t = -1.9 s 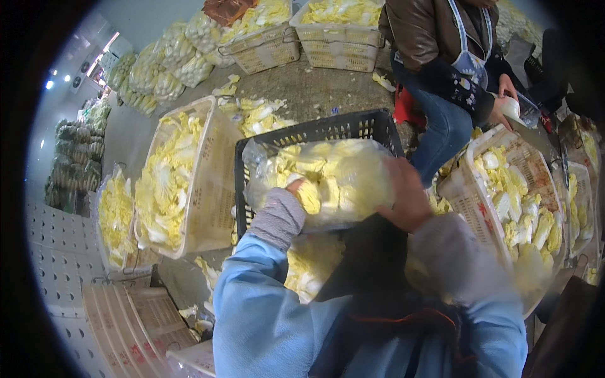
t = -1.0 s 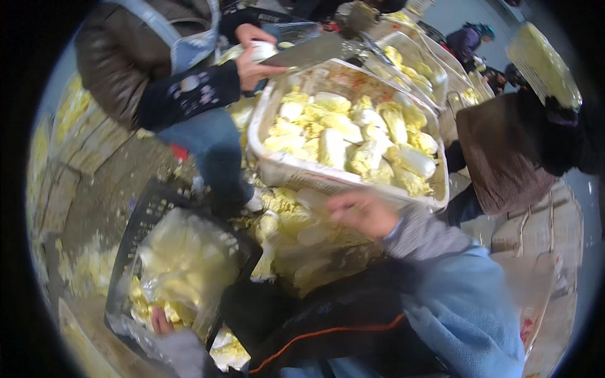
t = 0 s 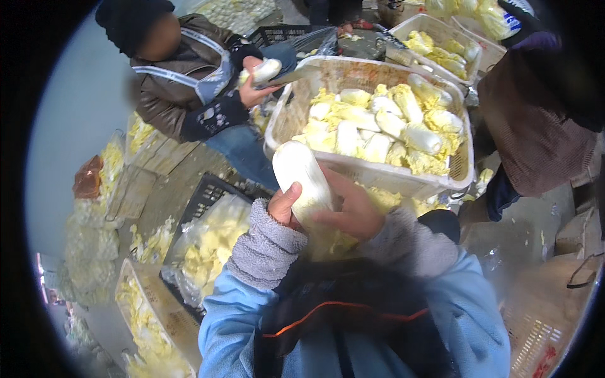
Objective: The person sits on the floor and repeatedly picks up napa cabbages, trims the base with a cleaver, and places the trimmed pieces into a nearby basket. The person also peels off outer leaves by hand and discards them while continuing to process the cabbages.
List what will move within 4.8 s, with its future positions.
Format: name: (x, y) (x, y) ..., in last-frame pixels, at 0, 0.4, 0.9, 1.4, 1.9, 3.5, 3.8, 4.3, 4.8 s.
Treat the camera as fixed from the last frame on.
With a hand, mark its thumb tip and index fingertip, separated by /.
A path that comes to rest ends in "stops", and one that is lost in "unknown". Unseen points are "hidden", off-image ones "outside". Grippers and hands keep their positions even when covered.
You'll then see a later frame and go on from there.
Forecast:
slender napa cabbage: (304, 189) (301, 221) (289, 230) (336, 212) (347, 203) (312, 214) (322, 207) (326, 211) (320, 215)
left hand: (294, 181)/(315, 170) (305, 245)/(318, 194) (282, 238)/(302, 198) (301, 209)/(298, 186) (310, 208)/(314, 185) (302, 233)/(292, 190) (316, 245)/(294, 210) (314, 246)/(303, 222) (306, 242)/(298, 232)
right hand: (314, 214)/(317, 164) (319, 232)/(319, 173) (336, 204)/(345, 166) (346, 225)/(327, 183) (352, 223)/(344, 179) (330, 238)/(299, 204) (324, 225)/(308, 193) (324, 231)/(320, 189) (316, 244)/(311, 195)

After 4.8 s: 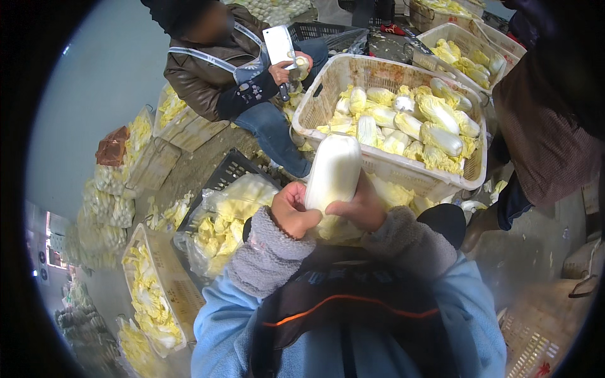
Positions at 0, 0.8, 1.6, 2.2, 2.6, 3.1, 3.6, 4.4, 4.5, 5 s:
slender napa cabbage: (334, 181) (397, 207) (295, 188) (303, 188) (303, 217) (262, 235) (309, 237) (334, 258) (332, 255) (292, 225)
steel cleaver: hidden hidden hidden hidden hidden hidden (300, 296) (307, 298) (311, 291) (301, 282)
left hand: (318, 211)/(312, 200) (278, 194)/(288, 186) (268, 184)/(296, 152) (305, 209)/(308, 166) (269, 212)/(316, 182) (256, 236)/(282, 197) (328, 254)/(330, 223) (338, 280)/(346, 251) (341, 275)/(347, 244) (283, 267)/(324, 227)
right hand: (326, 209)/(327, 166) (413, 187)/(368, 194) (332, 221)/(335, 177) (345, 207)/(343, 178) (382, 205)/(385, 182) (380, 217)/(382, 198) (393, 266)/(377, 245) (393, 280)/(378, 258) (392, 275)/(378, 250) (397, 252)/(381, 228)

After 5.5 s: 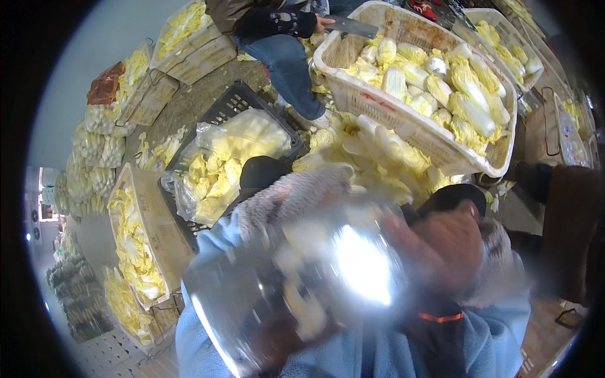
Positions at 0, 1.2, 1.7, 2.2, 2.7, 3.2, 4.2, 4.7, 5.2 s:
plump napa cabbage: (472, 113) (472, 113) (472, 113) (471, 116) (447, 91) (290, 170) (341, 207) (348, 221) (345, 223)
steel cleaver: (298, 283) hidden (394, 214) hidden hidden hidden (338, 286) (342, 292) (326, 286)
left hand: (369, 196)/(408, 191) (225, 170)/(224, 168) (198, 173)/(191, 167) (266, 158)/(263, 150) (369, 155)/(374, 89) (266, 205)/(313, 129) (341, 247)/(362, 199) (347, 269)/(366, 217) (349, 261)/(365, 219)
right hand: (412, 232)/(391, 207) (413, 223)/(411, 216) (459, 137)/(469, 128) (470, 132)/(487, 129) (460, 114)/(468, 90) (386, 210)/(394, 198) (436, 253)/(437, 241) (439, 254)/(440, 244) (424, 255)/(427, 241)

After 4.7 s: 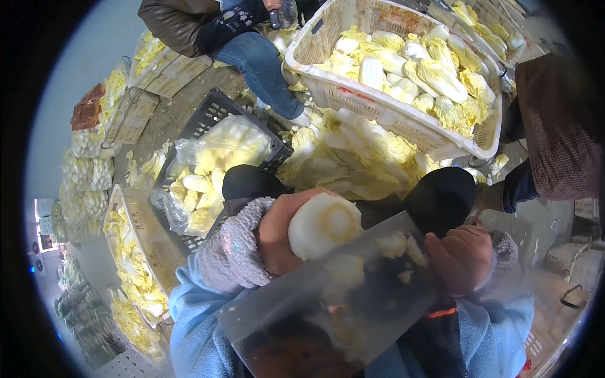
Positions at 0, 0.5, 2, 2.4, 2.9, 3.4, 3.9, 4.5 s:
plump napa cabbage: (324, 227) (322, 228) (436, 91) (363, 107) (390, 103) (461, 123) (422, 129) (368, 170)
steel cleaver: (329, 298) (311, 293) hidden hidden hidden hidden hidden hidden
left hand: (332, 274)/(347, 219) (333, 265)/(347, 220) (349, 189)/(362, 155) (362, 152)/(377, 111) (381, 142)/(380, 112) (362, 149)/(361, 121) (399, 135)/(396, 120) (354, 156)/(365, 128)
right hand: (429, 248)/(428, 239) (412, 251)/(413, 237) (439, 109)/(422, 86) (419, 116)/(407, 100) (382, 132)/(391, 92) (490, 134)/(430, 100) (448, 128)/(413, 109) (401, 125)/(362, 131)

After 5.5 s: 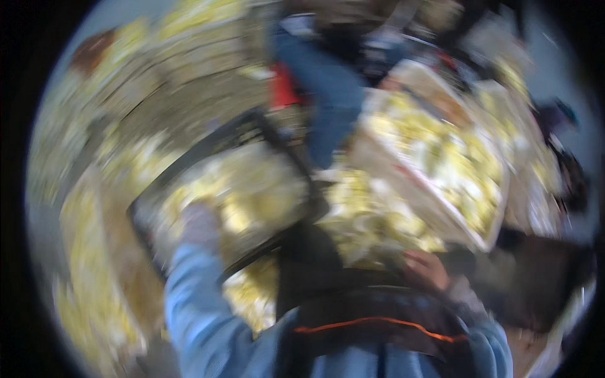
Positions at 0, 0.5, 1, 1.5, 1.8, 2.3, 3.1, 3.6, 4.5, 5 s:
large leafy napa cabbage: hidden (444, 154) (442, 150) (444, 162) (402, 239) (404, 317) (441, 300) (429, 317) (428, 316) (440, 302)
steel cleaver: hidden hidden hidden hidden hidden (368, 274) (421, 310) (414, 367) (411, 370) (390, 333)
left hand: (191, 179)/(183, 175) (265, 235)/(261, 227) (373, 266)/(384, 252) (382, 225)/(385, 217) (395, 219)/(406, 209) (387, 351)/(420, 293) (424, 341)/(442, 295) (428, 335)/(429, 297) (433, 345)/(436, 319) (421, 345)/(434, 308)
right hand: (411, 262)/(406, 256) (436, 166)/(455, 152) (433, 158)/(451, 147) (436, 176)/(452, 154) (413, 272)/(422, 249) (382, 270)/(388, 262) (464, 315)/(476, 300) (467, 328)/(472, 320) (459, 335)/(469, 320) (457, 310)/(461, 297)

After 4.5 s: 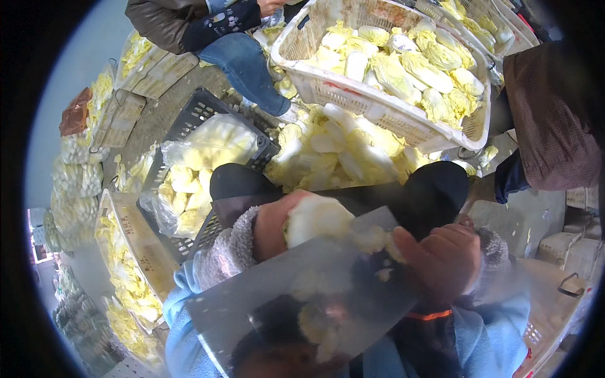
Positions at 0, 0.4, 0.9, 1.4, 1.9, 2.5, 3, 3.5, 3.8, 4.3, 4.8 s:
large leafy napa cabbage: (319, 222) (312, 197) (304, 166) (416, 92) (437, 102) (458, 134) (418, 131) (459, 134) (417, 130) (407, 132) (425, 123)
steel cleaver: (304, 298) (281, 244) hidden hidden hidden hidden hidden hidden hidden hidden hidden
left hand: (339, 267)/(350, 230) (324, 265)/(333, 212) (320, 195)/(316, 121) (376, 150)/(375, 107) (358, 140)/(365, 105) (349, 152)/(345, 117) (385, 161)/(381, 128) (358, 154)/(348, 128) (399, 154)/(401, 136) (402, 131)/(391, 99) (381, 106)/(372, 83)
right hand: (406, 260)/(395, 232) (400, 221)/(392, 198) (363, 187)/(365, 175) (416, 118)/(427, 80) (427, 132)/(448, 90) (476, 137)/(433, 112) (419, 155)/(412, 116) (478, 136)/(444, 105) (443, 126)/(406, 108) (449, 131)/(395, 105) (447, 125)/(420, 106)

